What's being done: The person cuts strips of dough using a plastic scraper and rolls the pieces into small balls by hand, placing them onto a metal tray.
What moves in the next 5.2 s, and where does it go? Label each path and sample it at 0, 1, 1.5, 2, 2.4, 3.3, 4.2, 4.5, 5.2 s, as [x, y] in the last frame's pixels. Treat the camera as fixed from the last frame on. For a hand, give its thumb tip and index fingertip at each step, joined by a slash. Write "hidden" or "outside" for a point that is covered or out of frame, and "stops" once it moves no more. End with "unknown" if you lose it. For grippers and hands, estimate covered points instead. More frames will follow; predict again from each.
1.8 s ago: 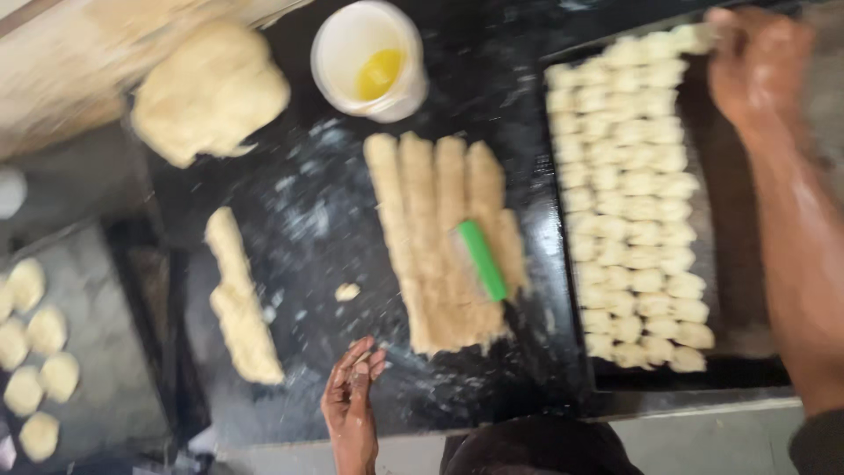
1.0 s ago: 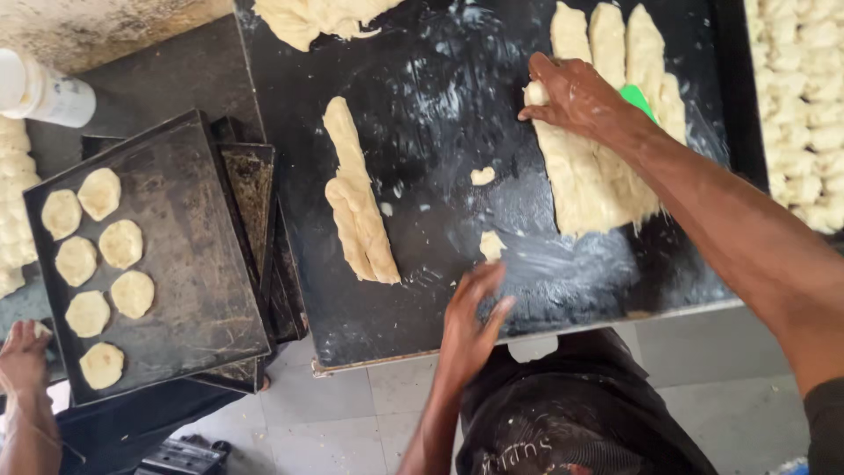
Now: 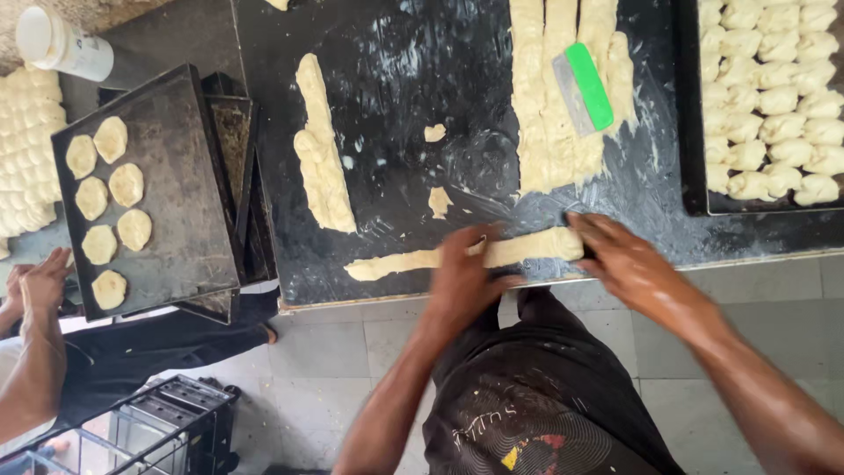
green plastic dough scraper: [583, 88] [583, 88] [583, 88] [564, 92] [434, 214] [402, 232] [550, 216] [582, 214] [611, 140]
long dough strip: [462, 253] [475, 289] [443, 293] [459, 278] [465, 271] stops
small dough piece: hidden hidden hidden hidden hidden [333, 278] [361, 292] [381, 290] [417, 267]
left hand: [523, 286]/[497, 231] [379, 296]/[371, 272] [336, 299]/[334, 269] [352, 301]/[348, 275] [379, 299]/[345, 253] [340, 296]/[334, 266] [363, 302]/[353, 270] [381, 303]/[372, 286] [414, 283]/[419, 258]
right hand: [580, 266]/[572, 219] [406, 336]/[437, 267] [332, 352]/[355, 281] [544, 125]/[571, 89] [441, 183]/[430, 154] [416, 241]/[414, 213] [555, 232]/[571, 202] [577, 227]/[597, 196] [607, 144]/[636, 87]

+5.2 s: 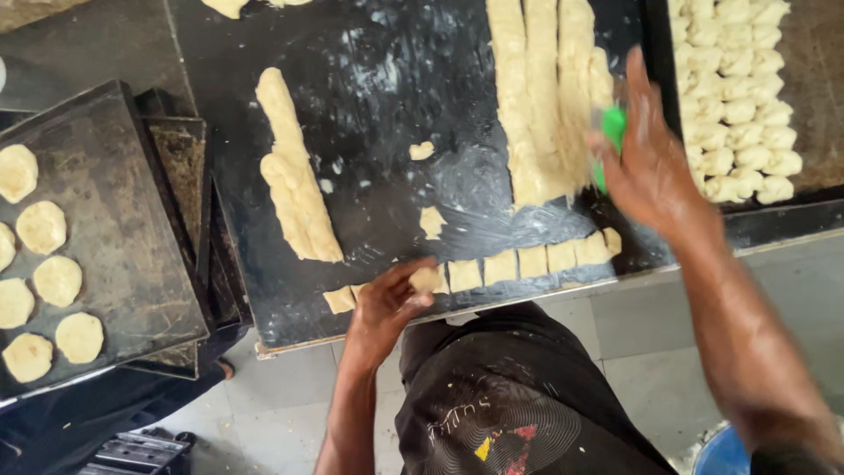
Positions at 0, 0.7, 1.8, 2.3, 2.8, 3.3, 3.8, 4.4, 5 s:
green plastic dough scraper: [608, 142] [520, 117] stops
small dough piece: [425, 280] [505, 290] [613, 198] outside hidden hidden hidden hidden hidden
small dough piece: hidden hidden hidden [593, 222] [546, 231] [450, 184] [453, 190] [451, 249] [564, 207]
left hand: [424, 297]/[425, 270] [497, 285]/[504, 256] [578, 211]/[594, 197] [578, 124]/[595, 94] [543, 256]/[542, 228] [437, 194]/[446, 183] [462, 191]/[457, 172] [467, 252]/[474, 223] [549, 218]/[554, 198]
right hand: [604, 146]/[633, 93] [530, 294]/[529, 266] [606, 227]/[598, 206] outside unknown

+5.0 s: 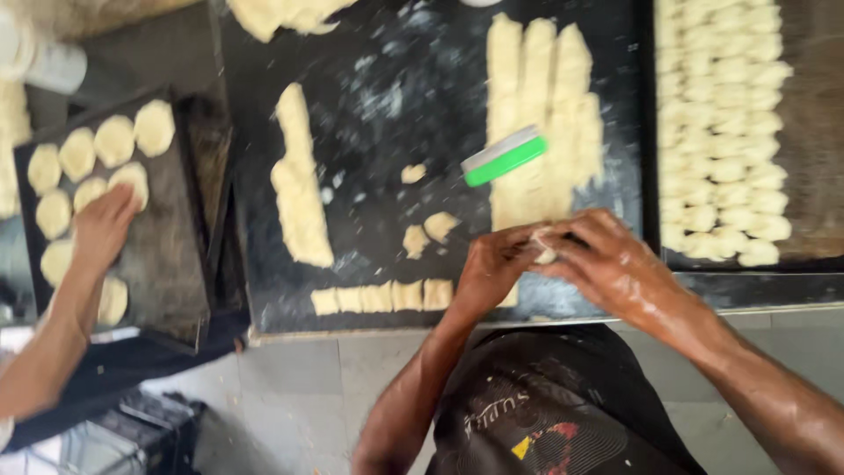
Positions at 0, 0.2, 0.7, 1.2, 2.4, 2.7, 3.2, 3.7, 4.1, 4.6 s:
small dough piece: [543, 245] [641, 217] outside hidden hidden hidden hidden outside stops
small dough piece: hidden hidden [556, 278] hidden [451, 309] [479, 291] [551, 246] [831, 71] outside outside
small dough piece: hidden hidden hidden hidden hidden hidden hidden [554, 228] [554, 228] [425, 271]
left hand: [538, 254]/[545, 234] [603, 238]/[621, 219] [526, 191]/[533, 181] [513, 291]/[524, 270] [455, 308]/[469, 287] [481, 305]/[476, 272] [540, 254]/[545, 240] [601, 182]/[621, 164] [486, 293]/[484, 277] [438, 283]/[444, 259]
right hand: [561, 275]/[550, 244] [635, 239]/[635, 209] outside [657, 21]/[670, 15] [485, 321]/[469, 303] [496, 298]/[486, 280] [567, 273]/[557, 244] outside/[830, 59] [771, 70]/outside [478, 184]/[468, 162]

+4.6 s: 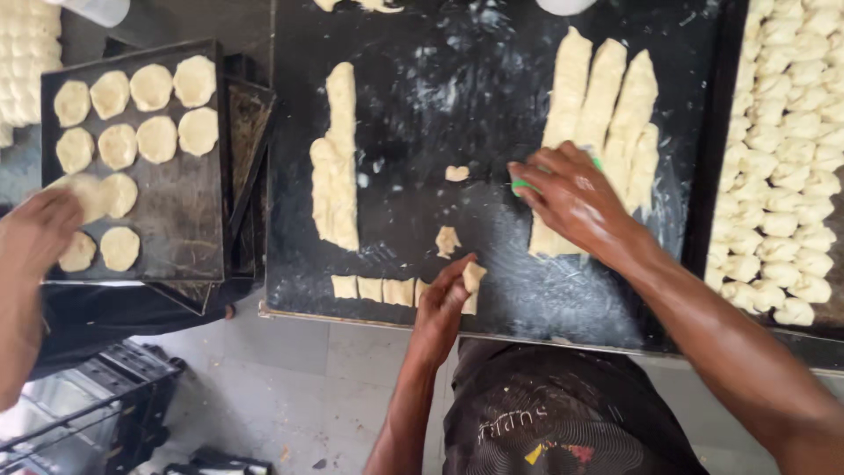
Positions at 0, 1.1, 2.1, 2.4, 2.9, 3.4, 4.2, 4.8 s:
small dough piece: [472, 276] [455, 310] [537, 270] [631, 266] outside hidden hidden hidden
small dough piece: hidden hidden hidden [496, 296] [477, 291] [462, 287] [460, 336] [473, 320]
left hand: [463, 285]/[471, 262] [463, 321]/[467, 275] [520, 292]/[518, 273] [593, 272]/[606, 264] [546, 240]/[558, 223] [449, 286]/[457, 272] [457, 346]/[464, 303] [471, 336]/[477, 309]
right hand: [525, 195]/[520, 171] [480, 310]/[486, 289] [555, 338]/[549, 308] [619, 307]/[617, 282] outside [639, 212]/[636, 203] [467, 342]/[470, 318] [485, 334]/[482, 313]

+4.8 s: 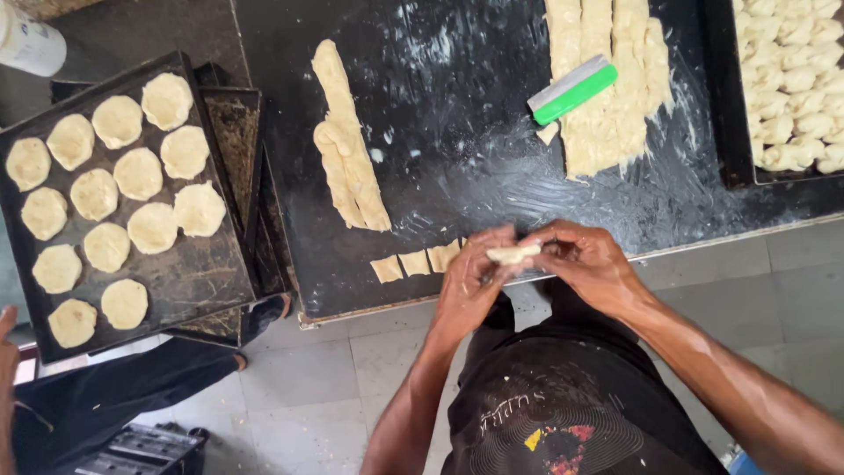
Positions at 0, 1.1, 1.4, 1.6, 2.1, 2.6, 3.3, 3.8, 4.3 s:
small dough piece: [513, 252] outside outside stops
small dough piece: hidden [537, 199] [492, 231] [507, 224] [544, 208] [518, 207] [525, 274] [538, 256] [575, 243]
left hand: [516, 268]/[515, 238] [582, 129]/[588, 121] [466, 221]/[463, 208] [460, 240]/[466, 229] [534, 226]/[520, 201] [519, 222]/[512, 206] [526, 283]/[517, 231] [529, 276]/[536, 252] [555, 239]/[554, 222]
right hand: [529, 262]/[520, 242] outside outside outside [610, 177]/[610, 157] [674, 233]/[677, 214] [537, 269]/[531, 253] [547, 271]/[540, 246] [576, 240]/[567, 215]

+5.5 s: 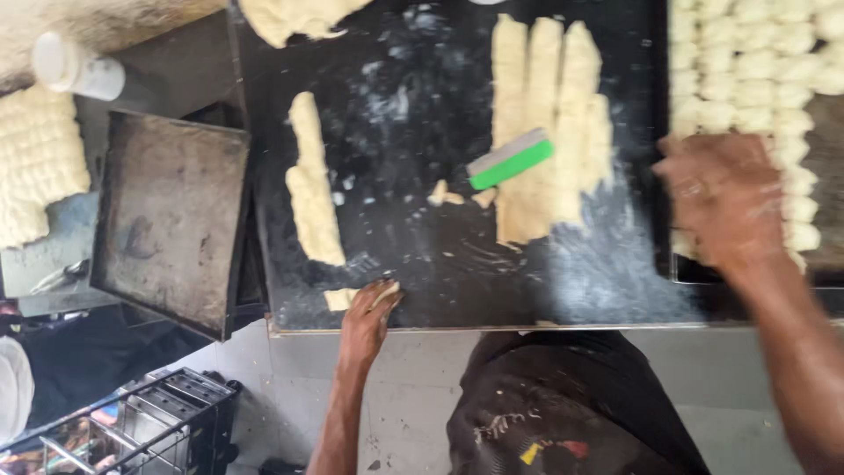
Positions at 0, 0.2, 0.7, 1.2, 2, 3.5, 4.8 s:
small dough piece: [386, 292] [383, 274] [424, 282] [442, 307] [512, 294] hidden hidden
small dough piece: [357, 304] [357, 304] [357, 304] [357, 304] [357, 304] [350, 297] [457, 326]
left hand: [388, 304]/[395, 290] [372, 272]/[377, 260] [423, 293]/[427, 272] [441, 312]/[461, 293] [502, 294]/[504, 279] [338, 289]/[342, 278] [445, 337]/[456, 301]
right hand: [656, 171]/[661, 155] [500, 213]/[497, 198] [458, 264]/[454, 253] [465, 333]/[445, 311] [517, 311]/[514, 272] [455, 214]/[459, 201] [466, 337]/[475, 324]

